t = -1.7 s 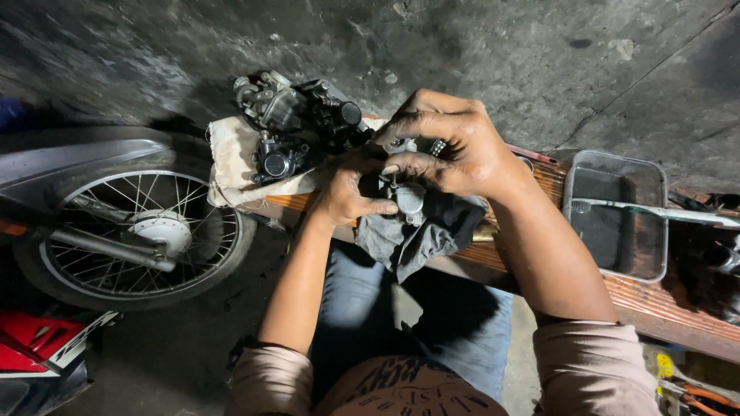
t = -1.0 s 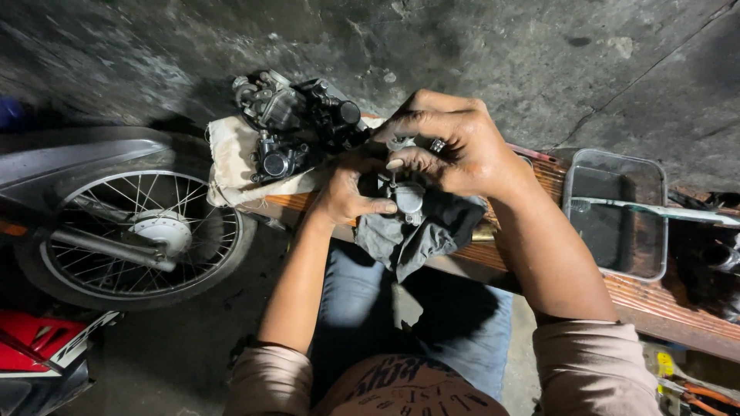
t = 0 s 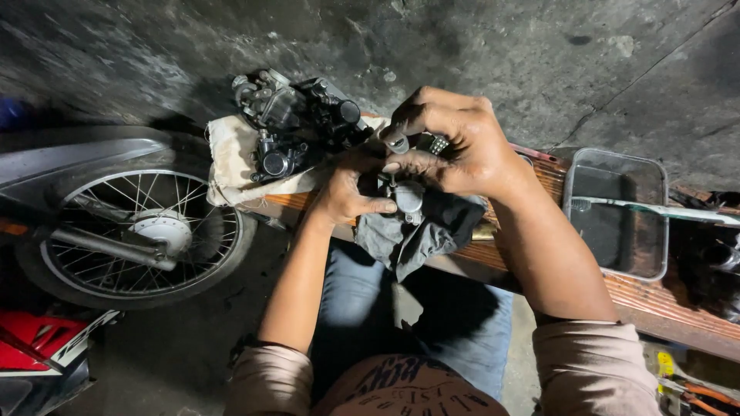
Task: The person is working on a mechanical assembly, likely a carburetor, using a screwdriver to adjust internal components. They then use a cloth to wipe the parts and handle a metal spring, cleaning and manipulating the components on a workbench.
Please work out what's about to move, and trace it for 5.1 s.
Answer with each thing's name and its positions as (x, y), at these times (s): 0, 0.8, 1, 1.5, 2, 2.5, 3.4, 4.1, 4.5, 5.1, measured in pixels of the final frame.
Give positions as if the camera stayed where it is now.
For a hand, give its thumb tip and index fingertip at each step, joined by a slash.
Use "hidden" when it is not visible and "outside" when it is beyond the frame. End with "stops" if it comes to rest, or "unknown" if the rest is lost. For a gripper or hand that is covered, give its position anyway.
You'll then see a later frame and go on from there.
small gray screwdriver: (395, 150) (395, 174) (394, 174) (394, 171) (395, 171) (394, 177) stops
right hand: (377, 163)/(397, 143) (381, 154)/(387, 147) (384, 153)/(388, 150) (389, 155)/(389, 154) (388, 152)/(390, 155) (385, 153)/(385, 155) (384, 151)/(388, 152) (384, 154)/(382, 150) stops

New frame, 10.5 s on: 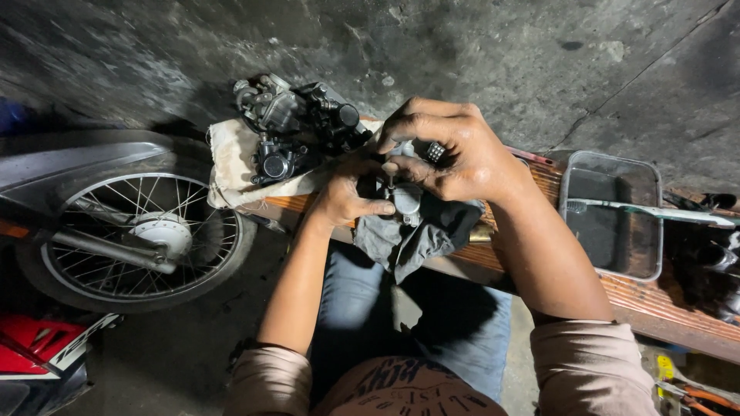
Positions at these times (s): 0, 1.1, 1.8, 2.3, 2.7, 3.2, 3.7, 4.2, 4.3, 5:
silver carburetor with yellow star knob: (400, 193) (400, 193) (401, 194) (400, 193) (401, 185) (402, 193) (369, 174) (374, 183) (376, 187) (412, 194)
small gray screwdriver: (390, 180) (389, 180) (390, 179) (386, 177) (457, 104) (441, 122) hidden hidden hidden hidden
left hand: (398, 207)/(388, 178) (396, 207)/(386, 180) (400, 210)/(389, 181) (397, 207)/(390, 171) (395, 212)/(366, 148) (406, 223)/(383, 144) (383, 201)/(362, 157) (382, 203)/(395, 189) (390, 207)/(402, 194) (419, 214)/(438, 193)
right hand: (380, 158)/(382, 148) (379, 156)/(381, 146) (382, 156)/(381, 148) (389, 156)/(390, 150) (446, 82)/(450, 70) (439, 140)/(428, 118) (426, 138)/(418, 117) (416, 163)/(419, 154) (420, 156)/(419, 147) (515, 200)/(512, 179)

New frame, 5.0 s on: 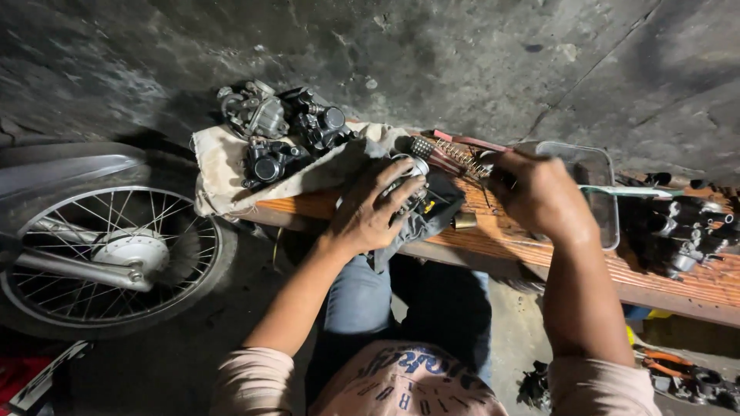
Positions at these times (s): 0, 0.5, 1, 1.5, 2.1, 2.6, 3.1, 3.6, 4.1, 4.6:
silver carburetor with yellow star knob: (405, 184) (388, 172) (382, 180) (381, 183) (378, 177) stops
dark gray cloth: (419, 210) (419, 210) (419, 210) (419, 210) (419, 210) (419, 210) (419, 210) (446, 209) (440, 236) (445, 231)
brass throttle slide with needle: (465, 220) (465, 220) (487, 216) (498, 204) (489, 213) (478, 198) (449, 188) (413, 183) (413, 178) (419, 182)
left hand: (408, 205)/(427, 182) (400, 193)/(365, 139) (390, 206)/(367, 154) (388, 213)/(367, 169) (483, 217)/(493, 196) (479, 212)/(475, 173) (452, 201)/(444, 168) (424, 196)/(407, 172) (421, 189)/(407, 164) (434, 196)/(419, 169)
right hand: (494, 185)/(490, 167) (472, 230)/(474, 221) (484, 235)/(497, 209) (495, 215)/(519, 204) (472, 220)/(504, 204) (536, 232)/(548, 221) (523, 232)/(531, 223) (438, 242)/(443, 226) (486, 217)/(493, 208) (446, 265)/(470, 243)

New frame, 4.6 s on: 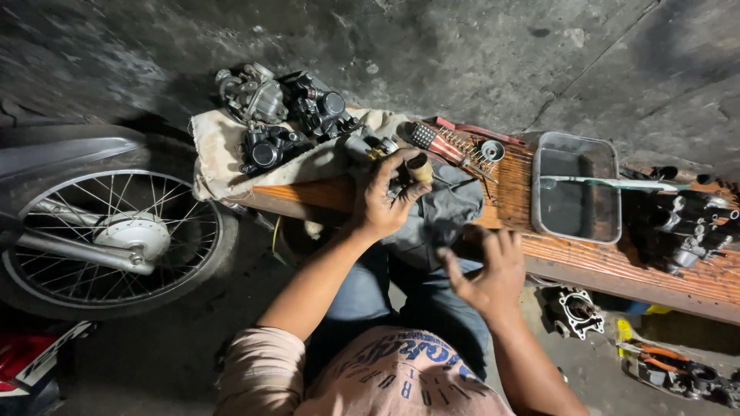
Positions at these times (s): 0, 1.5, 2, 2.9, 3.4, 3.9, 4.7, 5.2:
dark gray cloth: (439, 216) (450, 203) (466, 212) (455, 219) (429, 220) (437, 226) (426, 234) (444, 229)
brass throttle slide with needle: (419, 169) (430, 209) (436, 199) (437, 199) (423, 208) (434, 209) (425, 212) (438, 208)
left hand: (433, 183)/(419, 155) (443, 225)/(446, 186) (444, 213)/(441, 176) (442, 216)/(442, 182) (440, 218)/(437, 197) (435, 215)/(436, 193) (430, 217)/(428, 196) (433, 212)/(437, 198)
right hand: (444, 254)/(469, 232) (439, 208)/(445, 210) (464, 197)/(462, 198) (462, 185)/(467, 186) (435, 218)/(435, 212) (453, 191)/(458, 188) (432, 207)/(442, 193) (457, 189)/(458, 188)

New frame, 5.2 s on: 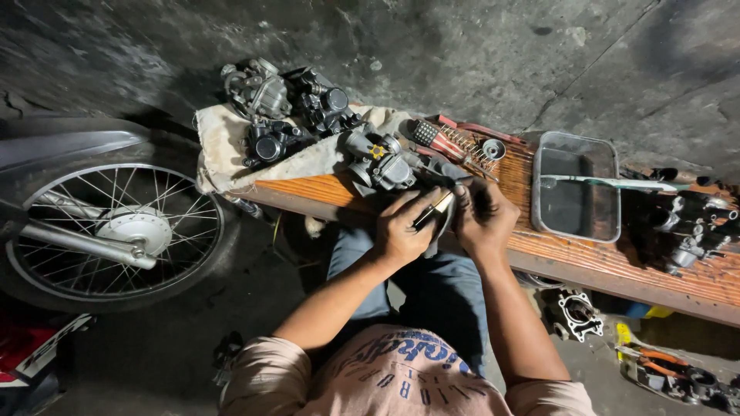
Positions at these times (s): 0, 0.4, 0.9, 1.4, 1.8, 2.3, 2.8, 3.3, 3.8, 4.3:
dark gray cloth: (446, 211) (442, 206) (445, 204) (450, 197) (453, 208) (437, 207) (449, 208) (438, 209) (445, 207) (450, 209)
brass throttle slide with needle: (439, 203) (431, 208) (440, 202) (442, 201) (438, 199) (429, 203) (437, 202) (425, 209) (430, 207) (436, 200)
left hand: (434, 208)/(438, 193) (436, 207)/(438, 189) (437, 209)/(440, 194) (444, 211)/(435, 177) (442, 210)/(438, 189) (437, 206)/(435, 188) (438, 208)/(435, 189) (434, 204)/(434, 191) (435, 209)/(436, 199) (432, 205)/(434, 194)
right hand: (459, 185)/(459, 185) (443, 203)/(450, 198) (442, 192)/(449, 189) (462, 189)/(470, 188) (468, 183)/(480, 182) (435, 201)/(451, 183) (462, 183)/(463, 184) (434, 202)/(444, 190) (448, 187)/(453, 190) (459, 187)/(464, 187)

